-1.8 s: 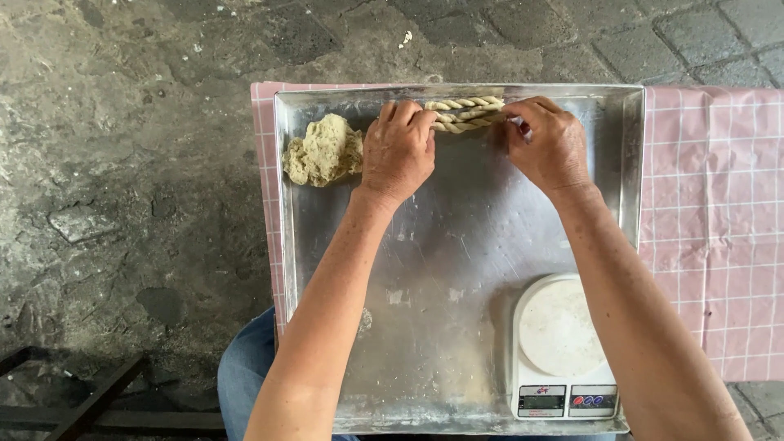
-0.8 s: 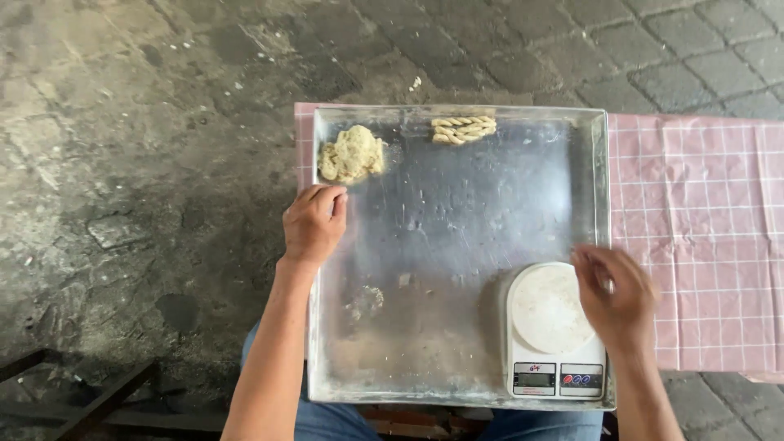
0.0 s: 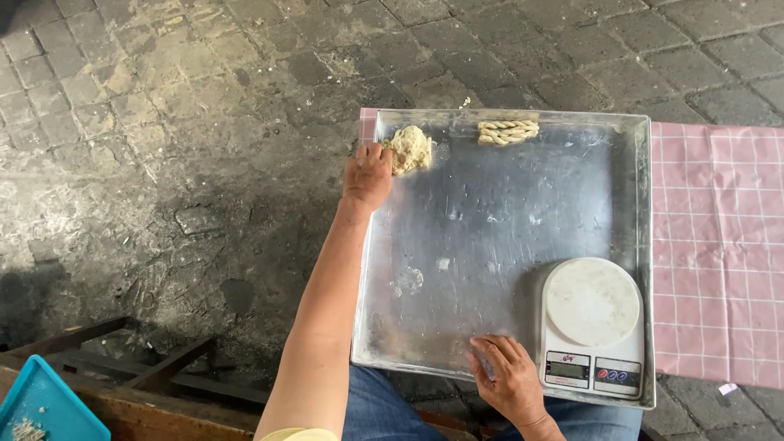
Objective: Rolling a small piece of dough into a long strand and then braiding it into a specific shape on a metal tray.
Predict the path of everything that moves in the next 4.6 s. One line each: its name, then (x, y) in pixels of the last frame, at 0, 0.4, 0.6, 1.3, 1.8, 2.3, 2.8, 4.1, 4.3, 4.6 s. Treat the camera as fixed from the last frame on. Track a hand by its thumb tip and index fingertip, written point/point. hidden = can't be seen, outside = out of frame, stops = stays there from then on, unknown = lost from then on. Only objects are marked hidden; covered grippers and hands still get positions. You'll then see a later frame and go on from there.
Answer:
small piece of dough: hidden hidden (387, 168) (391, 204) (410, 275) (451, 348) (461, 379) (490, 383) (493, 364) (487, 375)
left hand: (377, 165)/(383, 165) (384, 173)/(388, 170) (388, 180)/(391, 181) (394, 232)/(395, 235) (399, 291)/(401, 288) (442, 364)/(443, 338) (453, 382)/(460, 361) (394, 206)/(388, 173) (439, 277)/(444, 257) (489, 390)/(493, 361)
right hand: (470, 356)/(472, 340) (442, 380)/(459, 348) (443, 382)/(462, 351) (445, 386)/(464, 358) (455, 384)/(468, 352) (455, 361)/(464, 351) (473, 367)/(465, 351) (498, 382)/(491, 365) (511, 367)/(499, 344) (511, 378)/(504, 340)

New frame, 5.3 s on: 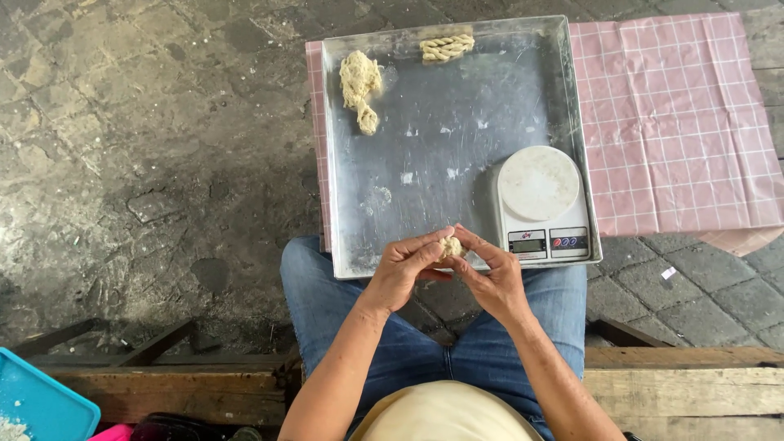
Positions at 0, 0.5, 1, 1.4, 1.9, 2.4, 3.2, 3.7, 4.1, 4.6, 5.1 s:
small piece of dough: (451, 247) (447, 247) (457, 247) (457, 249) (456, 252) (460, 252) (446, 262) (440, 246) (450, 259) (454, 264) (473, 269)
left hand: (442, 246)/(450, 227) (442, 257)/(444, 238) (432, 265)/(454, 230) (424, 253)/(437, 226) (446, 257)/(444, 244) (445, 256)/(453, 249) (446, 265)/(448, 247) (441, 253)/(432, 240) (449, 262)/(446, 244) (448, 266)/(448, 256) (429, 239)/(427, 238)
right hand: (448, 260)/(452, 232) (450, 257)/(449, 241) (449, 251)/(451, 238) (460, 247)/(458, 236) (459, 252)/(458, 240) (465, 243)/(462, 239) (452, 272)/(454, 231) (452, 262)/(450, 239) (456, 266)/(454, 234) (451, 279)/(451, 254) (464, 271)/(468, 262)

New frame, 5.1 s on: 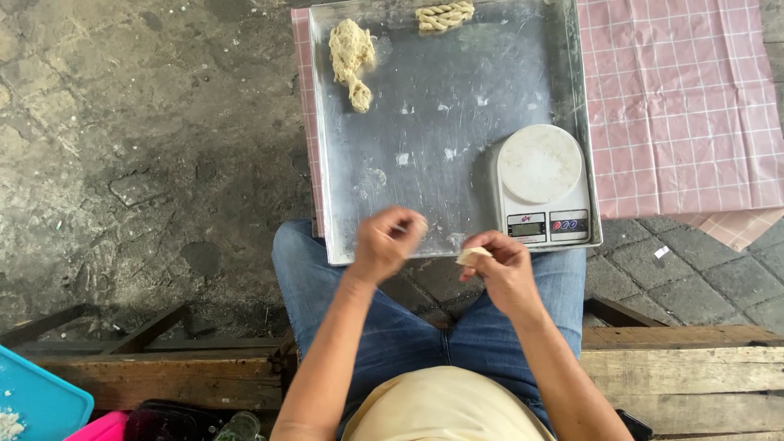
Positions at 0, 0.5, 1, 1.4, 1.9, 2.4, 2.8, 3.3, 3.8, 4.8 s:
small piece of dough: (473, 256) (479, 257) (486, 255) (477, 226) (466, 240) (472, 245) (471, 247) (465, 234) (445, 247) (442, 256)
left hand: (427, 225)/(425, 223) (353, 96)/(346, 98) (337, 81)/(333, 94) (422, 174)/(417, 177) (448, 238)/(448, 235) (463, 257)/(470, 239) (441, 261)/(466, 231) (447, 251)/(442, 223) (449, 253)/(442, 225) (454, 268)/(446, 242)
right hand: (464, 258)/(467, 249) (478, 258)/(473, 250) (487, 256)/(480, 245) (481, 231)/(482, 214) (474, 245)/(473, 224) (476, 246)/(470, 230) (477, 244)/(472, 226) (471, 249)/(469, 220) (448, 265)/(455, 234) (464, 269)/(455, 253)

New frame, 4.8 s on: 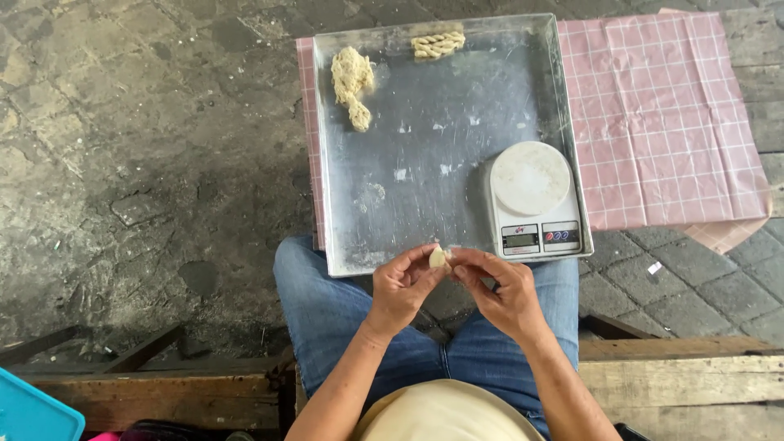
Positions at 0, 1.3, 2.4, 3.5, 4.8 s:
small piece of dough: (437, 258) (440, 263) (526, 192) (451, 258) hidden
left hand: (449, 270)/(440, 246) (438, 260)/(449, 239) (431, 261)/(438, 239) (444, 262)/(446, 242) (400, 233)/(407, 183)
right hand: (458, 270)/(449, 254) (436, 281)/(445, 246) (530, 193)/(537, 179) (447, 267)/(449, 245) (437, 287)/(430, 236)

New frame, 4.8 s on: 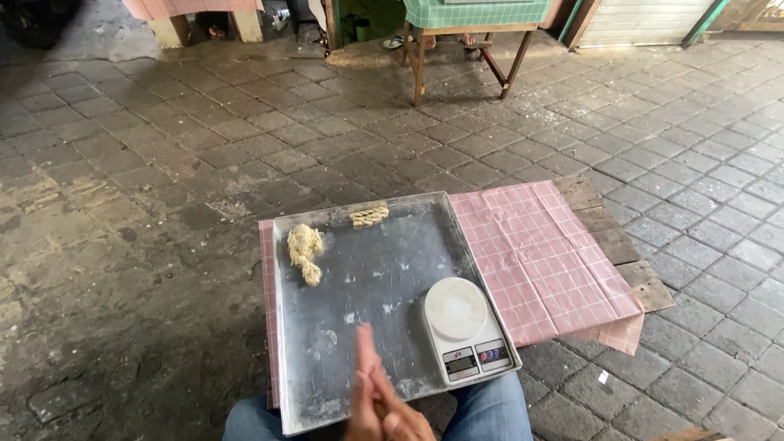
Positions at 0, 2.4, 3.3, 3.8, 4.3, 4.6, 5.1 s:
left hand: (347, 367)/(351, 325) (368, 381)/(395, 344) (390, 396)/(402, 346) (384, 401)/(392, 344) (367, 386)/(392, 342) (335, 356)/(356, 310) (347, 360)/(363, 315)

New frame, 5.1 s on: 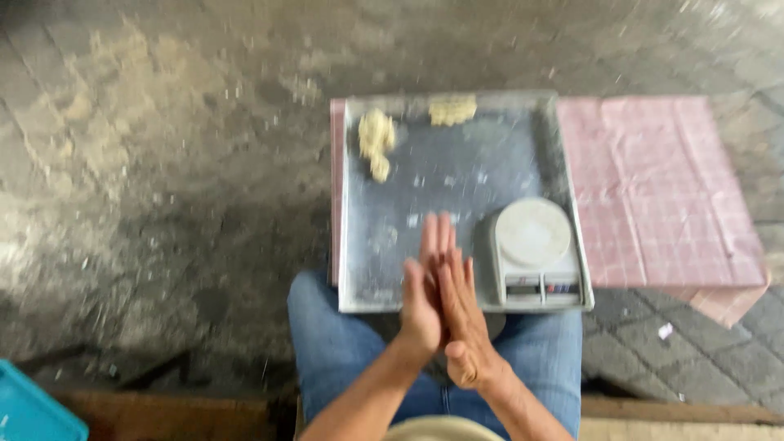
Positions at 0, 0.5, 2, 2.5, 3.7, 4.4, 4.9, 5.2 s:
left hand: (416, 273)/(437, 228) (461, 283)/(470, 232) (450, 293)/(448, 270) (437, 285)/(448, 268) (448, 297)/(455, 278) (449, 294)/(454, 275) (451, 306)/(455, 279) (446, 300)/(450, 280)
right hand: (460, 351)/(445, 270) (523, 299)/(490, 243) (480, 275)/(445, 270) (442, 302)/(445, 277) (453, 305)/(454, 292) stops

